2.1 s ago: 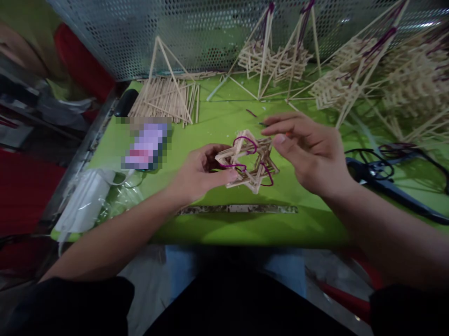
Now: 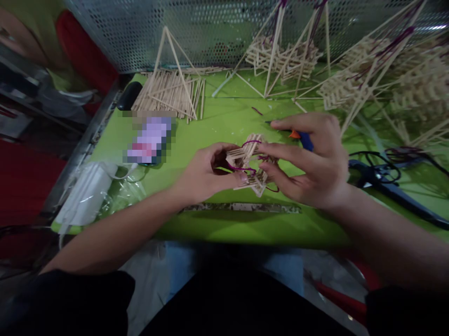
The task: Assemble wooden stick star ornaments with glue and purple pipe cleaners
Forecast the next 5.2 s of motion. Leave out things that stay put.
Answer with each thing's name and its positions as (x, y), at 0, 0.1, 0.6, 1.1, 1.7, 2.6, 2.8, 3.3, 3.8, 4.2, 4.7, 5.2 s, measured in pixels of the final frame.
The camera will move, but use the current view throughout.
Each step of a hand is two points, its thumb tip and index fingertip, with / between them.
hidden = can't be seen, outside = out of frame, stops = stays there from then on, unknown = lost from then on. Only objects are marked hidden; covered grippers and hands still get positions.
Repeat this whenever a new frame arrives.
left hand: (255, 184)/(244, 155) (255, 184)/(244, 155) (256, 189)/(244, 156) (251, 176)/(239, 148) (254, 186)/(240, 149) (253, 185)/(239, 149) (252, 183)/(238, 149) (249, 172)/(237, 147) (250, 177)/(238, 147) (251, 180)/(240, 149) (255, 185)/(242, 153) (253, 188)/(243, 153)
right hand: (257, 168)/(256, 153) (257, 169)/(253, 161) (266, 172)/(264, 171) (291, 140)/(297, 104) (262, 166)/(255, 167) (294, 157)/(290, 159) (383, 146)/(351, 123) (290, 130)/(299, 132) (283, 140)/(279, 139) (278, 146)/(272, 148) (273, 157)/(258, 159) (275, 156)/(272, 160)

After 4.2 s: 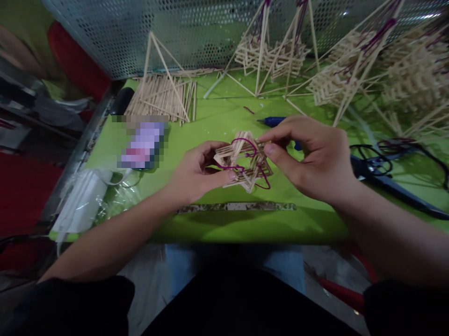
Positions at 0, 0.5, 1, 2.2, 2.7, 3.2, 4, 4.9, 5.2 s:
wooden stick star ornament with purple cord: (243, 161) (243, 164) (242, 164) (242, 167) (241, 167) (232, 158) (233, 154) (237, 159) (237, 159)
left hand: (242, 180)/(231, 150) (245, 184)/(233, 153) (244, 188)/(234, 153) (242, 181)/(233, 153) (240, 179)/(233, 156) (234, 157)/(222, 147) (237, 174)/(221, 141) (239, 184)/(225, 144) (239, 188)/(224, 144)
right hand: (264, 145)/(259, 147) (260, 156)/(247, 159) (263, 155)/(261, 159) (238, 166)/(242, 144) (237, 170)/(243, 147) (237, 176)/(248, 127) (235, 183)/(249, 127) (244, 162)/(247, 143) (244, 168)/(248, 141)

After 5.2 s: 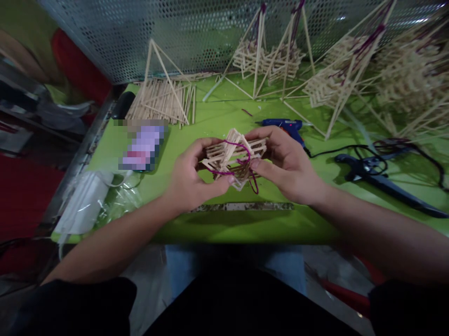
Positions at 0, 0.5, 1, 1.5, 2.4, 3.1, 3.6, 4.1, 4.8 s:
left hand: (238, 188)/(223, 145) (236, 187)/(222, 144) (231, 186)/(225, 148) (229, 185)/(225, 147) (231, 188)/(225, 147) (232, 187)/(223, 144) (231, 189)/(222, 144) (232, 187)/(222, 144) (235, 185)/(222, 144)
right hand: (242, 168)/(245, 142) (246, 171)/(250, 138) (251, 170)/(250, 132) (275, 133)/(283, 115) (271, 141)/(287, 134) (253, 158)/(259, 153) (251, 169)/(258, 162) (251, 167)/(258, 162) (244, 174)/(260, 151)

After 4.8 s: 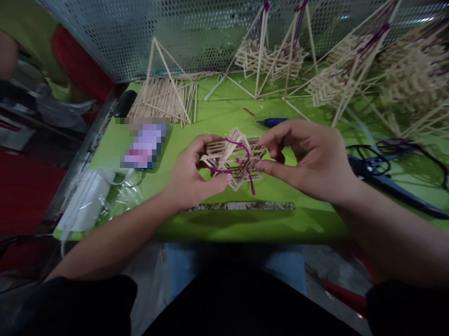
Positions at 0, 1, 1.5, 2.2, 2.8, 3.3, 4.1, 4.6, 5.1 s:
left hand: (236, 183)/(224, 143) (233, 190)/(229, 147) (233, 186)/(225, 144) (233, 188)/(225, 144) (233, 188)/(224, 143) (228, 196)/(227, 143) (218, 160)/(220, 136) (222, 164)/(224, 142) (220, 164)/(221, 143)
right hand: (246, 173)/(262, 150) (252, 186)/(251, 148) (255, 177)/(247, 142) (244, 181)/(248, 145) (251, 177)/(245, 138) (252, 165)/(246, 141) (252, 154)/(249, 139) (246, 172)/(246, 142) (247, 167)/(246, 141)

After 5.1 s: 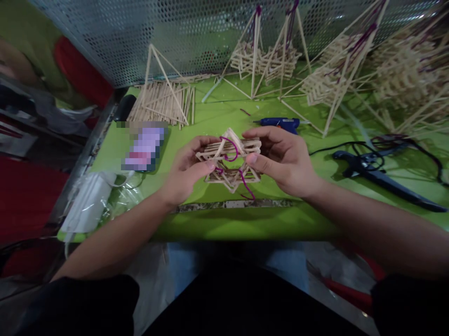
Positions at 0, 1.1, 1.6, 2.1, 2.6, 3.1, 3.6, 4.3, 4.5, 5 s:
left hand: (217, 163)/(218, 144) (215, 167)/(216, 143) (216, 161)/(214, 142) (218, 159)/(215, 143) (223, 160)/(215, 141) (233, 175)/(216, 144) (235, 177)/(218, 147) (235, 175)/(215, 147) (235, 172)/(213, 146) (239, 180)/(212, 154)
right hand: (241, 165)/(241, 140) (240, 173)/(237, 143) (239, 165)/(236, 140) (238, 173)/(236, 140) (239, 170)/(235, 139) (234, 167)/(234, 144) (234, 166)/(236, 146) (235, 167)/(235, 151) (237, 164)/(247, 144) (236, 162)/(249, 160)

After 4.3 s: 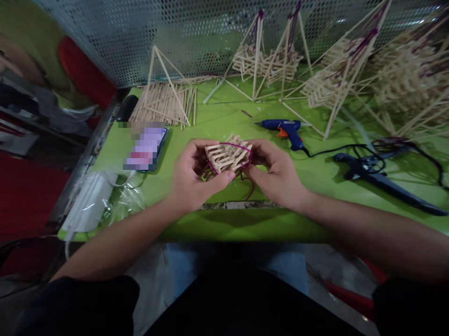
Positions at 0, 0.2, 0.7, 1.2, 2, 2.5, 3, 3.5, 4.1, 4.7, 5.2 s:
wooden stick star ornament with purple cord: (229, 157) (226, 155) (229, 161) (229, 162) (229, 163) (229, 162) (223, 158) (219, 161) (221, 159) stops
left hand: (237, 176)/(218, 148) (237, 173)/(215, 147) (241, 182)/(214, 155) (241, 183)/(214, 158) (240, 183)/(216, 158) (240, 181)/(214, 157) (227, 159)/(210, 148) (221, 149)/(212, 150) (213, 142)/(212, 150) (206, 137)/(215, 148) (210, 139)/(217, 149)
right hand: (237, 168)/(237, 153) (238, 166)/(249, 146) (238, 163)/(251, 161) (240, 163)/(249, 163) (236, 163)/(248, 163) (238, 163)/(246, 162) (243, 160)/(244, 156) (246, 158)/(240, 152) (247, 153)/(247, 150) (248, 159)/(245, 163) (250, 167)/(237, 168)

